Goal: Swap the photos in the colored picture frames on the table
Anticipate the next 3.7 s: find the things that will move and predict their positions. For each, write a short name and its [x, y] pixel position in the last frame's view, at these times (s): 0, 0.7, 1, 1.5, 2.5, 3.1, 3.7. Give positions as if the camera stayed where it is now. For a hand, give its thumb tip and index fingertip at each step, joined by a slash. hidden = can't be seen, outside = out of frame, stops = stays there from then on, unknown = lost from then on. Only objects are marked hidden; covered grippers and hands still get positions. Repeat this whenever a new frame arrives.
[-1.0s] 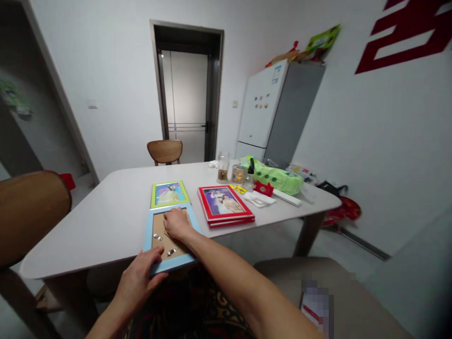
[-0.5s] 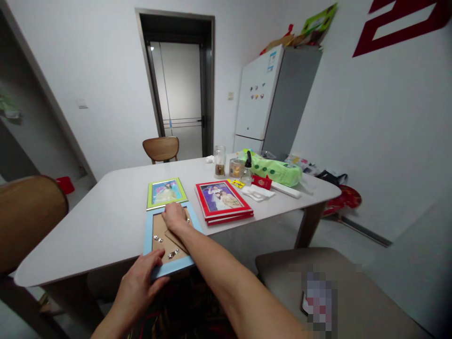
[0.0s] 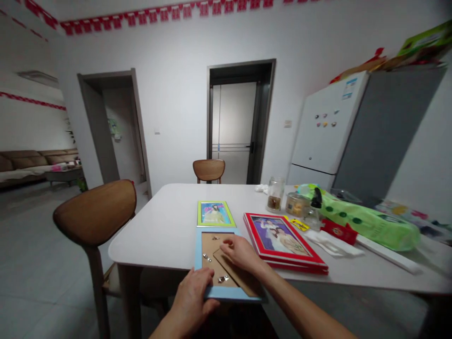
brown frame backing board with stand: [226, 263] [215, 250] [181, 246] [172, 251] [160, 253] stops
light blue picture frame: [227, 264] [220, 271] [220, 271] [222, 262] stops
pink portrait photo with beige back: hidden hidden [218, 264] [218, 264] [190, 255] [193, 255] [200, 234]
left hand: [214, 304]/[216, 278] [204, 276]/[208, 250] [170, 269]/[180, 251] [158, 274]/[170, 253] [175, 263]/[172, 247] [190, 286]/[200, 264] [189, 243]/[196, 237]
right hand: [221, 247]/[222, 245] [214, 244]/[212, 240] [203, 245]/[203, 236] [245, 259]/[242, 243] [247, 257]/[244, 249] [245, 259]/[245, 261] [218, 245]/[216, 238]

